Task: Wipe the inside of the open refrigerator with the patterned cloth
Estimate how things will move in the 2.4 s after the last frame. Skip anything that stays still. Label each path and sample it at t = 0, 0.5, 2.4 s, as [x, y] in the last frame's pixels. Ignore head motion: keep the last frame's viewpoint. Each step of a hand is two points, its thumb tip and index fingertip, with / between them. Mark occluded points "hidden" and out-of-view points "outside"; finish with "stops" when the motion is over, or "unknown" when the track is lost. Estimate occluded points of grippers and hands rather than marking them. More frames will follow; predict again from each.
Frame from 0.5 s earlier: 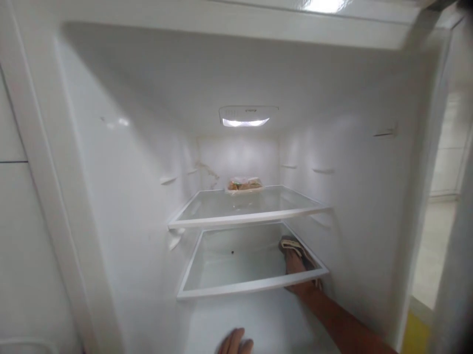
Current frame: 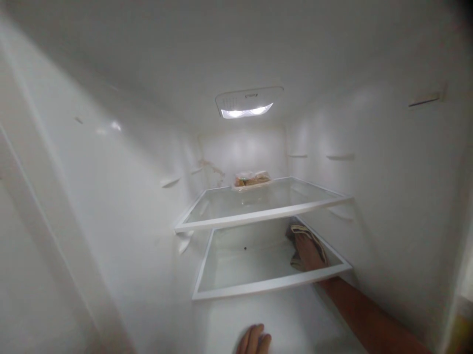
brown patterned cloth: [305, 246] hidden [310, 281]

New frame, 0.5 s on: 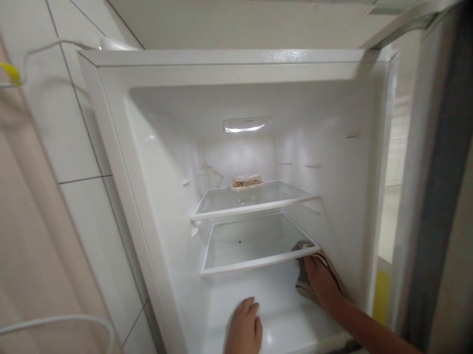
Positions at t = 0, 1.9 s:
left hand: [255, 321]/[259, 306] [219, 263]/[225, 266]

